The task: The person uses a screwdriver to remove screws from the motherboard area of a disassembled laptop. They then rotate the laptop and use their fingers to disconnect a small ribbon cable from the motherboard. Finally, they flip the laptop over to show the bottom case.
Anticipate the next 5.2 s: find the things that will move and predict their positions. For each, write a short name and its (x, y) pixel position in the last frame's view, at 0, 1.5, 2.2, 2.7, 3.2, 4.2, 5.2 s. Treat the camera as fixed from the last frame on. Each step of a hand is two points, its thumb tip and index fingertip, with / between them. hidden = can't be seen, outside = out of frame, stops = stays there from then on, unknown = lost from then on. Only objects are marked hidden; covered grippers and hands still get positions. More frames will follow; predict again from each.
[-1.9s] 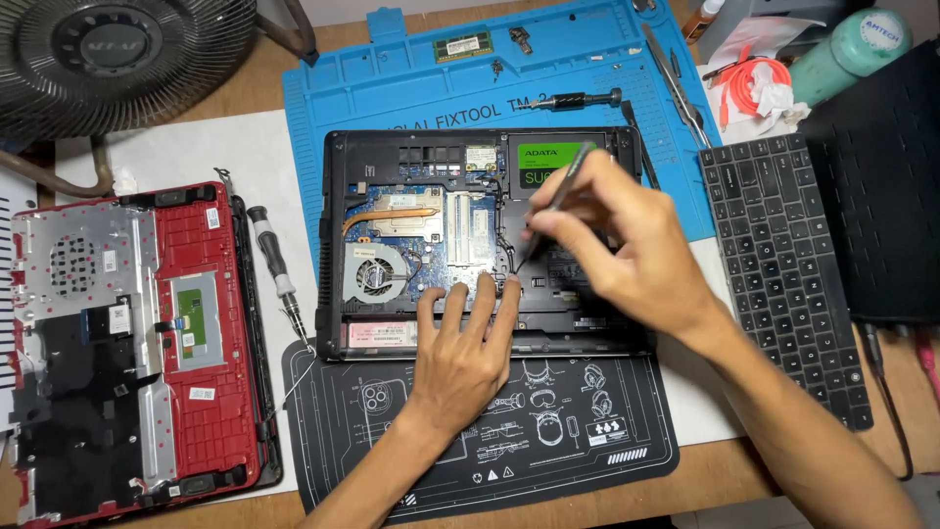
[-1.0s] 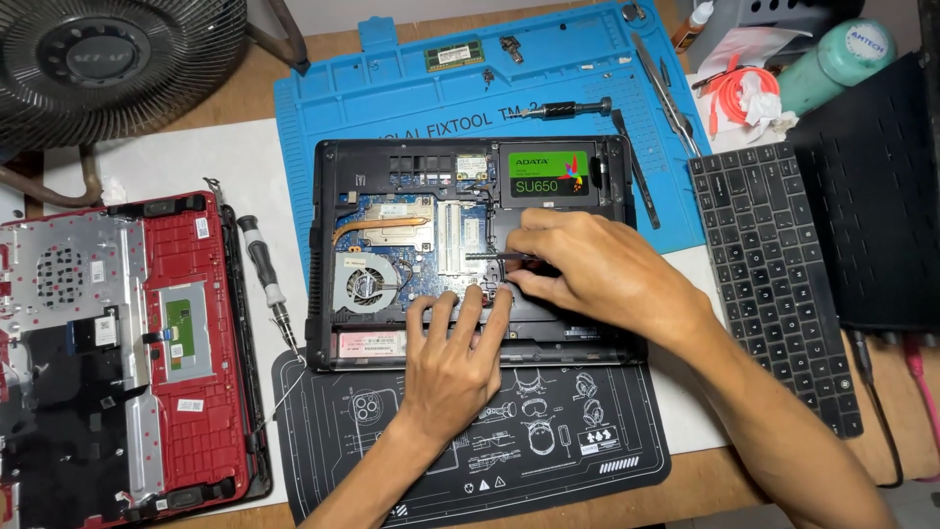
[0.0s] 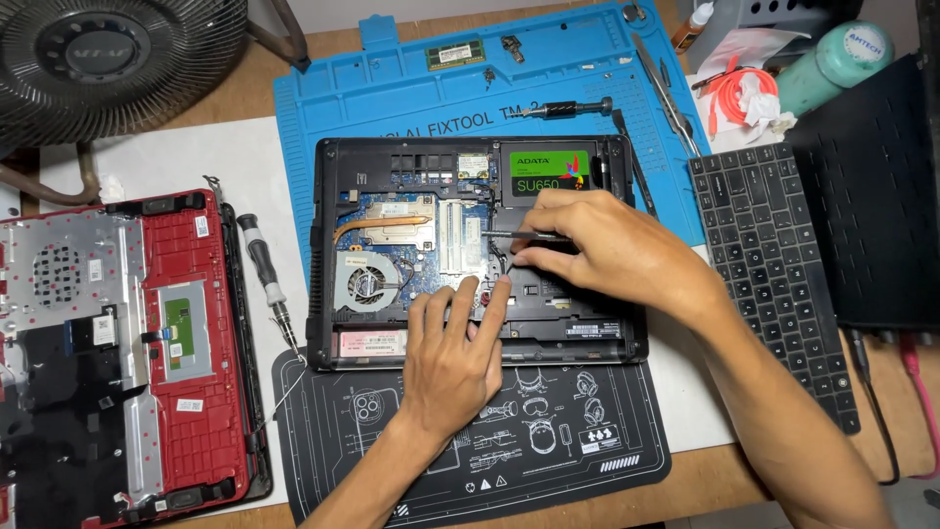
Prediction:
black metal tweezers: (535, 235) (524, 216) stops
thin black laptop cable: (498, 253) (492, 240) stops
left hand: (483, 328)/(507, 285) (475, 326)/(504, 265) (476, 324)/(497, 256) (482, 322)/(497, 252) (487, 318)/(496, 253) (484, 314)/(499, 254) (479, 313)/(502, 265)
right hand: (528, 256)/(521, 248) (498, 234)/(499, 231) (503, 231)/(505, 228) (496, 230)/(511, 227) (491, 230)/(502, 229) (500, 226)/(503, 222) (495, 226)/(495, 226)

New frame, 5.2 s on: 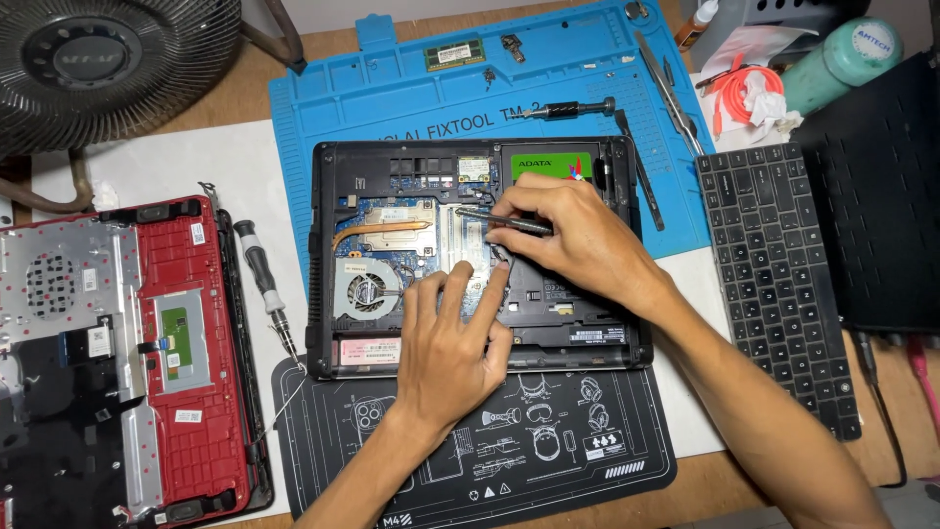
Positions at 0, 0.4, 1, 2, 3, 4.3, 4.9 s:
black metal tweezers: (520, 223) (522, 223) (543, 235) (533, 229) (536, 224) (540, 213) (529, 199)
right hand: (497, 232)/(497, 231) (495, 231)/(498, 228) (524, 258)/(530, 252) (514, 243)/(514, 243) (521, 234)/(518, 239) (522, 225)/(524, 228) (491, 208)/(491, 196)

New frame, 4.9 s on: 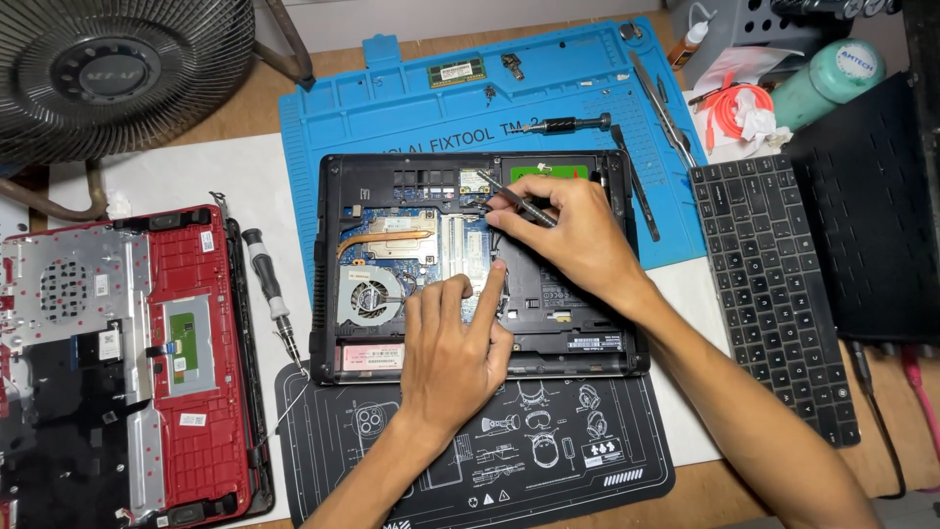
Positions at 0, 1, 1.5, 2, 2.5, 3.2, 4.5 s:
thin black laptop cable: (493, 238) (493, 237) (489, 220) (488, 214) (488, 216) (495, 218) (486, 215)
left hand: (485, 321)/(502, 272) (454, 273)/(473, 246) (482, 198)/(495, 186) (462, 191)/(474, 187) (477, 203)/(486, 198) (492, 220)/(495, 209) (480, 221)/(473, 224)

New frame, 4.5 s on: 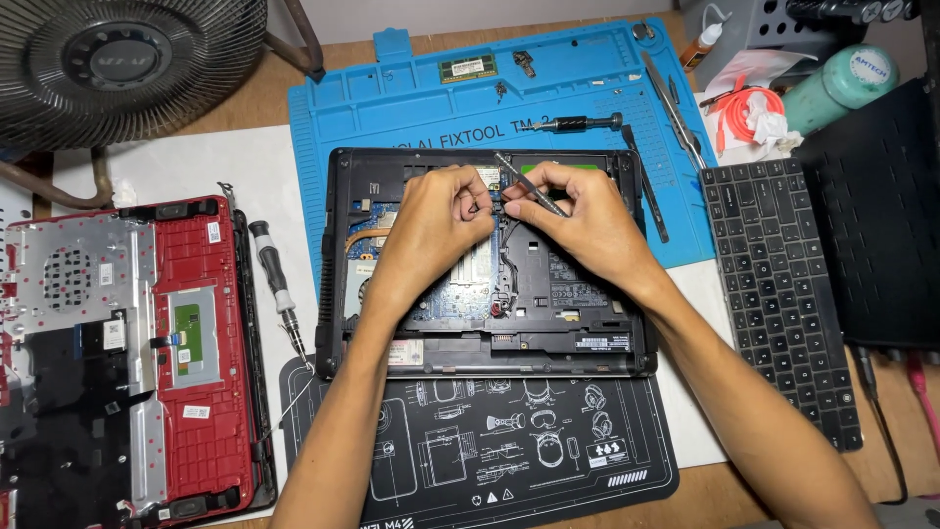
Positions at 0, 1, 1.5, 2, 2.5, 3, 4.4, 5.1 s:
left hand: (491, 217)/(484, 220) (488, 217)/(484, 212) (492, 212)/(497, 207) (492, 214)/(497, 211) (485, 221)/(498, 204) (492, 227)/(501, 212) (500, 243)/(498, 216) (501, 235)/(496, 215)
right hand: (510, 209)/(508, 195) (507, 210)/(500, 185) (509, 214)/(504, 198) (510, 214)/(506, 206) (497, 213)/(496, 211) (502, 217)/(509, 204) (522, 216)/(521, 208) (520, 224)/(521, 214)

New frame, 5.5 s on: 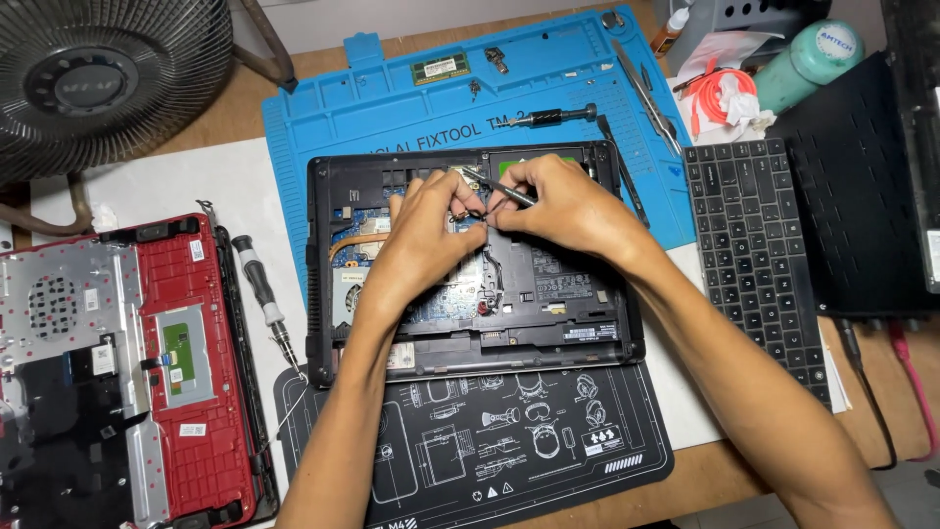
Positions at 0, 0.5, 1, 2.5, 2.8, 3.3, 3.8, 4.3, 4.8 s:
black metal tweezers: (513, 194) (513, 190) (508, 191) (531, 159) (537, 160) (567, 144) (603, 132) stops
thin black laptop cable: (483, 217) (483, 217) (482, 218) (476, 211) (478, 209) (479, 207) (482, 237) stops
left hand: (484, 236)/(476, 217) (485, 233)/(480, 215) (479, 235)/(476, 216) (490, 213)/(487, 206) (479, 207)/(479, 209) (474, 196)/(473, 194) (470, 174)/(460, 150) (499, 431)/(509, 386) (485, 394)/(479, 397)
right hand: (493, 224)/(500, 213) (494, 221)/(501, 215) (486, 225)/(500, 208) (502, 177)/(502, 141) (510, 161)/(512, 184) (539, 146)/(547, 173) (583, 135)/(595, 154) (568, 150)/(577, 133) (569, 142)/(577, 138)

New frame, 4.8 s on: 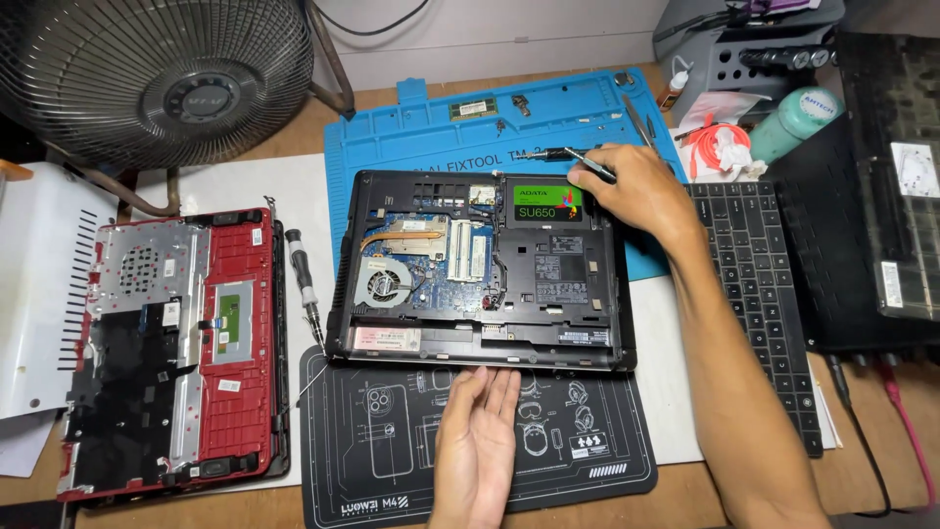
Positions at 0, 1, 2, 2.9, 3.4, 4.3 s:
black laptop with exposed motherboard: (483, 270) (450, 323) (477, 315) (465, 309) stops
black metal tweezers: (596, 168) (568, 242) (600, 372) (574, 343) (598, 255) (595, 262)
left hand: (478, 378)/(473, 381) (353, 376)/(351, 339) (365, 279)/(354, 268) (352, 292)/(349, 268) (358, 265)/(353, 257) (411, 77)/outside
right hand: (570, 172)/(580, 171) (549, 254)/(557, 275) (573, 360)/(589, 380) (553, 344)/(589, 368) (600, 267)/(594, 237) (586, 270)/(597, 233)

